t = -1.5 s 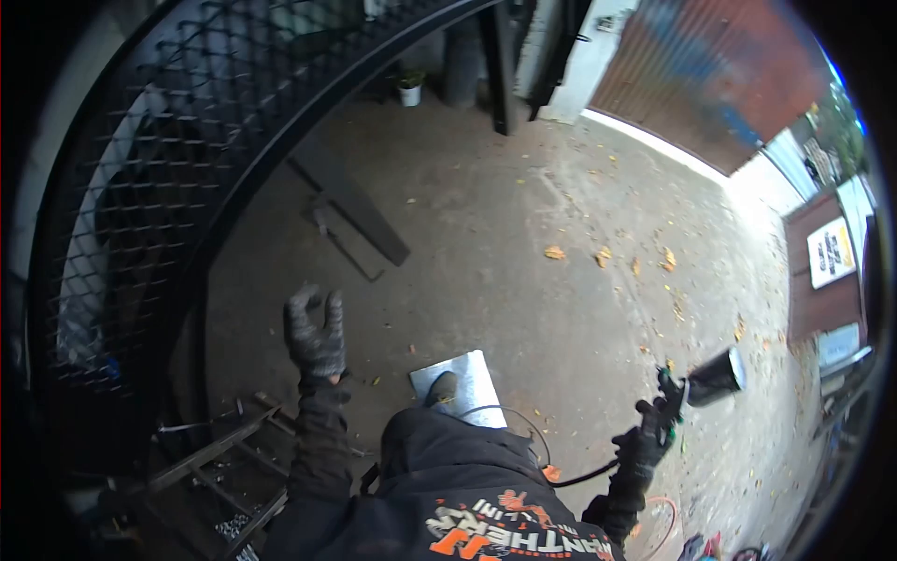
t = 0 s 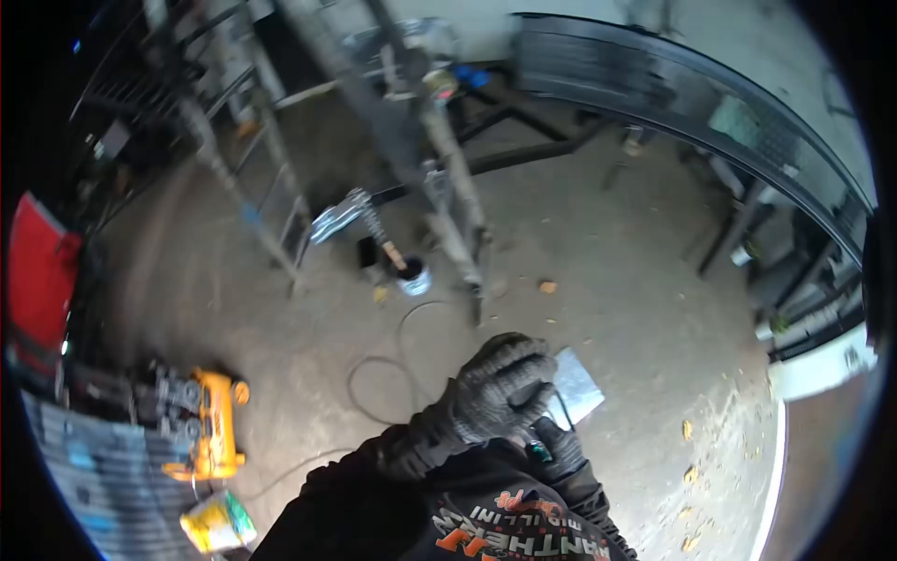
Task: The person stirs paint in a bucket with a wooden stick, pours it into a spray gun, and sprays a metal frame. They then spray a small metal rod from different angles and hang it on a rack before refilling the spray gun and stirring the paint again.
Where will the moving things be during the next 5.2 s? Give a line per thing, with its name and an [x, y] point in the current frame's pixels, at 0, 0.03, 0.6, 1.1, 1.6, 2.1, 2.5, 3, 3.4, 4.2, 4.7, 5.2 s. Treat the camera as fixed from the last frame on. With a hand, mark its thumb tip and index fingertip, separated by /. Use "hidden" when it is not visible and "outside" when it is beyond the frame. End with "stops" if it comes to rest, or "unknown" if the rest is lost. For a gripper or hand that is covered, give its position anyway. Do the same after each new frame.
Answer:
paint spray gun with cup: [533, 438] [525, 438] [322, 429] [425, 311] [434, 277] [366, 337] [342, 354] [344, 348] [350, 362] [357, 353] [419, 329] [439, 314]
round spray cup lid: hidden hidden [210, 396] [244, 313] [302, 231] [349, 201] [372, 188] stops
wooden stir stick: [394, 255] [394, 255] [394, 255] [394, 255] [394, 255] [394, 255] [394, 255] [394, 255] [394, 255] [394, 255] [394, 240] [332, 232]
black air hose: [399, 365] [392, 362] [342, 378] [375, 317] [403, 264] [403, 297] [393, 335] [391, 331] [400, 341] [402, 334] [399, 330] [401, 348]
left hand: [551, 382]/[552, 357] [527, 378]/[526, 356] [173, 391]/[201, 354] [228, 296]/[251, 290] [296, 211]/[307, 227] [353, 190]/[357, 198] [371, 199]/[375, 192] [363, 207]/[363, 205] [374, 248]/[372, 246] [378, 252]/[377, 252] [393, 232]/[394, 233] [334, 231]/[332, 226]
right hand: [526, 445]/[530, 413] [513, 444]/[516, 411] [303, 415]/[300, 393] [391, 342]/[399, 327] [405, 293]/[414, 278] [338, 329]/[352, 326] [321, 342]/[336, 344] [326, 338]/[338, 339] [334, 349]/[341, 354] [342, 341]/[351, 348] [404, 320]/[414, 323] [425, 309]/[435, 308]

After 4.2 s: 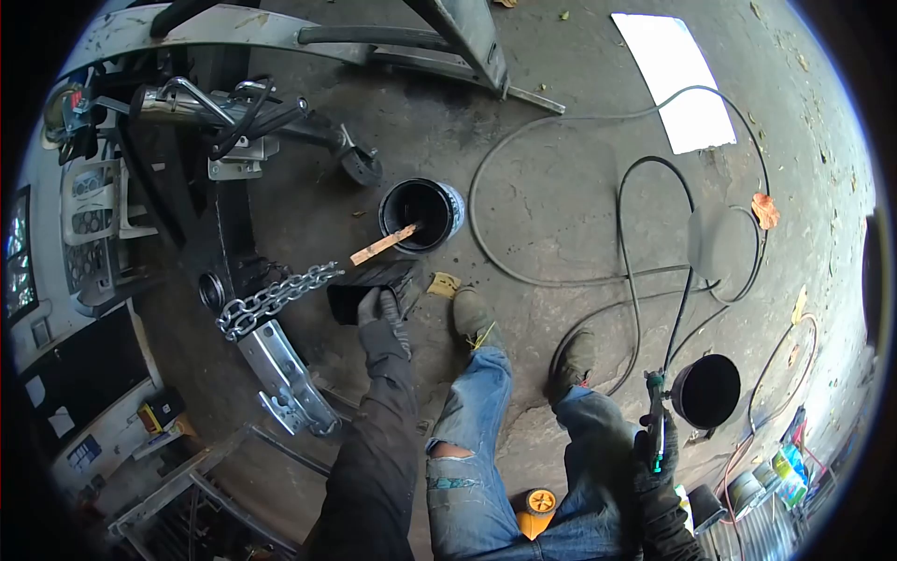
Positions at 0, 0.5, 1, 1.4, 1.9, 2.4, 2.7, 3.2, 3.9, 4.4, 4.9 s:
paint spray gun with cup: [676, 400] [662, 231] [602, 166] [611, 178] [598, 166] [598, 163] [598, 166] [590, 170] [585, 177] [504, 248] [467, 292]
wooden stir stick: [383, 244] [351, 244] [320, 425] [344, 312] [336, 317] [344, 326] [357, 308] [348, 305] [330, 324] [340, 344] [282, 377]
black rectangular paint container: [371, 296] [383, 304] [383, 304] [383, 304] [383, 304] [383, 304] [383, 304] [383, 304] [376, 297] [394, 325] [351, 352]
black air hose: [628, 273] [644, 283] [650, 284] [656, 284] [661, 279] [662, 277] [664, 279] [660, 283] [658, 289] [667, 295] [675, 294]
left hand: [376, 291]/[371, 291] [331, 245]/[332, 242] [317, 427]/[306, 430] [342, 313]/[338, 312] [335, 317]/[334, 315] [340, 326]/[336, 325] [351, 309]/[345, 308] [341, 307]/[338, 306] [336, 306]/[334, 311] [361, 328]/[350, 313] [301, 359]/[281, 337]
right hand: [642, 435]/[653, 412] [617, 262]/[630, 237] [564, 199]/[575, 174] [576, 206]/[585, 181] [572, 205]/[576, 179] [574, 206]/[576, 180] [575, 206]/[576, 180] [574, 216]/[575, 184] [575, 226]/[572, 192] [536, 282]/[514, 261] [511, 313]/[489, 301]

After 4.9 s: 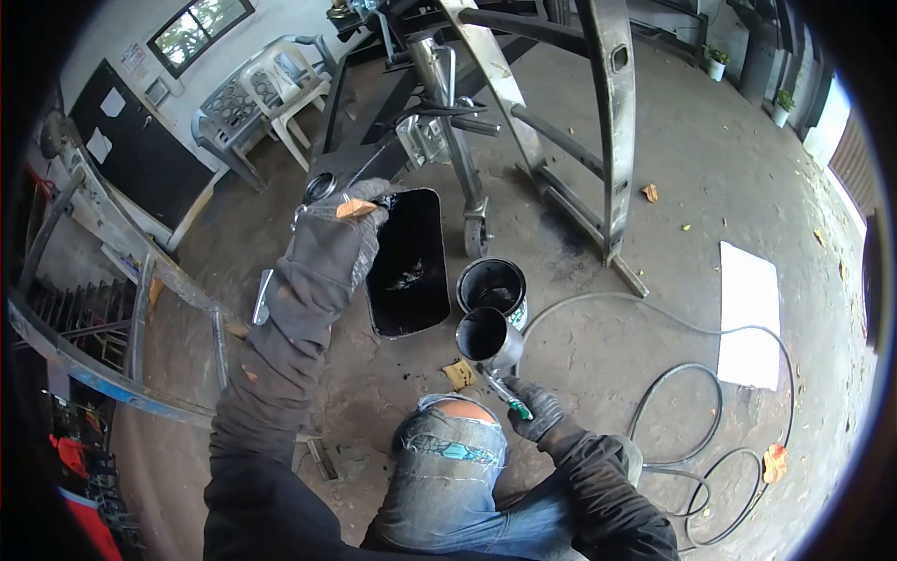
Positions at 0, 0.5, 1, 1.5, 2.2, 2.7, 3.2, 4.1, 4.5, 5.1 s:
paint spray gun with cup: [492, 362] [468, 361] [465, 356] [467, 357] [489, 369] [524, 353] [528, 333] [551, 315] [532, 315] [540, 332]
round spray cup lid: [320, 187] [320, 187] [320, 187] [320, 187] [320, 187] [320, 187] [320, 187] [320, 187] [458, 215] [566, 272]
wooden stir stick: [359, 209] [423, 214] [421, 223] [427, 235] [329, 192] [370, 296] [383, 297] [402, 313] stops
black rectangular paint container: [406, 262] [441, 252] [449, 240] [454, 235] [405, 256] [425, 326] [429, 326] [450, 343] [450, 343] hidden
black air hose: [673, 461] [672, 456] [672, 451] [675, 452] [674, 452] [667, 453] [673, 453] [707, 463] [703, 465] [707, 473]
left hand: [381, 218]/[389, 191] [407, 197]/[432, 176] [415, 200]/[425, 173] [407, 210]/[437, 171] [368, 222]/[355, 218] [395, 308]/[390, 318] [410, 312]/[403, 314] [334, 176]/[324, 168] [455, 191]/[460, 177] [602, 308]/[570, 255]
right hand: [513, 406]/[503, 382] [495, 416]/[478, 395] [492, 410]/[474, 393] [493, 410]/[476, 388] [507, 404]/[496, 385] [520, 396]/[515, 378] [531, 382]/[523, 362] [542, 369]/[548, 341] [529, 370]/[535, 337] [539, 381]/[541, 348]

